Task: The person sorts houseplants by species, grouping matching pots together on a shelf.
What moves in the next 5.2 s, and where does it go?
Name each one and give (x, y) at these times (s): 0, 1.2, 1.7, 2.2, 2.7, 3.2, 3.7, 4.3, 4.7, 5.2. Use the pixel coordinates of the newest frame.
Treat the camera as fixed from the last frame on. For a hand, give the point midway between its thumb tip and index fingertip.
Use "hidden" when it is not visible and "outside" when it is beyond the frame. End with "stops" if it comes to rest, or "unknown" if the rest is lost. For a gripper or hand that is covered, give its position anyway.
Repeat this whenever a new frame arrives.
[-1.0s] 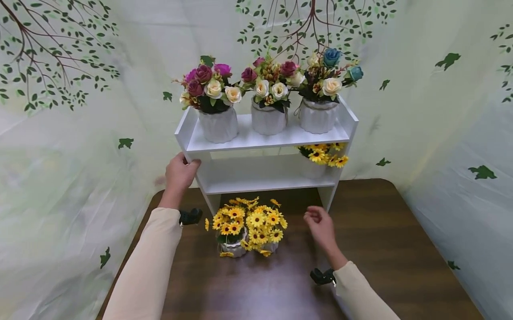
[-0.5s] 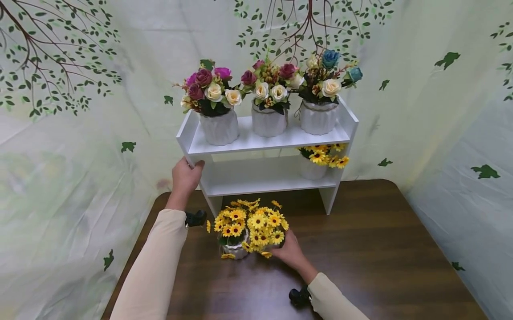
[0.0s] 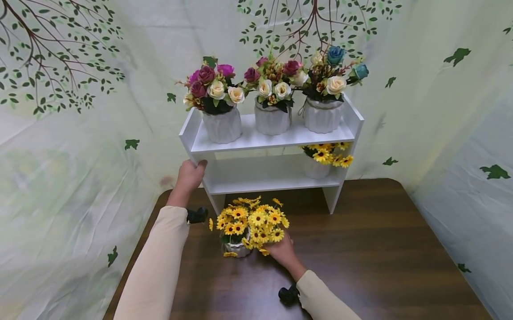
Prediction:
white pot of light yellow daisies: (268, 228) (292, 194) (290, 182) (286, 171) (283, 164) stops
right hand: (256, 230) (282, 200) (283, 187) (279, 177) (274, 166) (277, 159) (278, 162) (262, 219) (238, 239) (230, 235)

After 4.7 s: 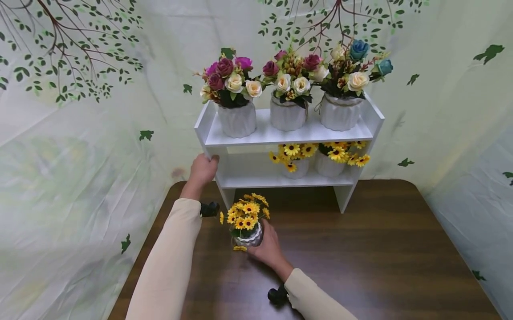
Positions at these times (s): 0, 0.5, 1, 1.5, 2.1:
white ribbed pot of golden sunflowers: (247, 222) (245, 220) (258, 215) (260, 196) hidden
right hand: (248, 233) (240, 229) (252, 223) (257, 203) unknown

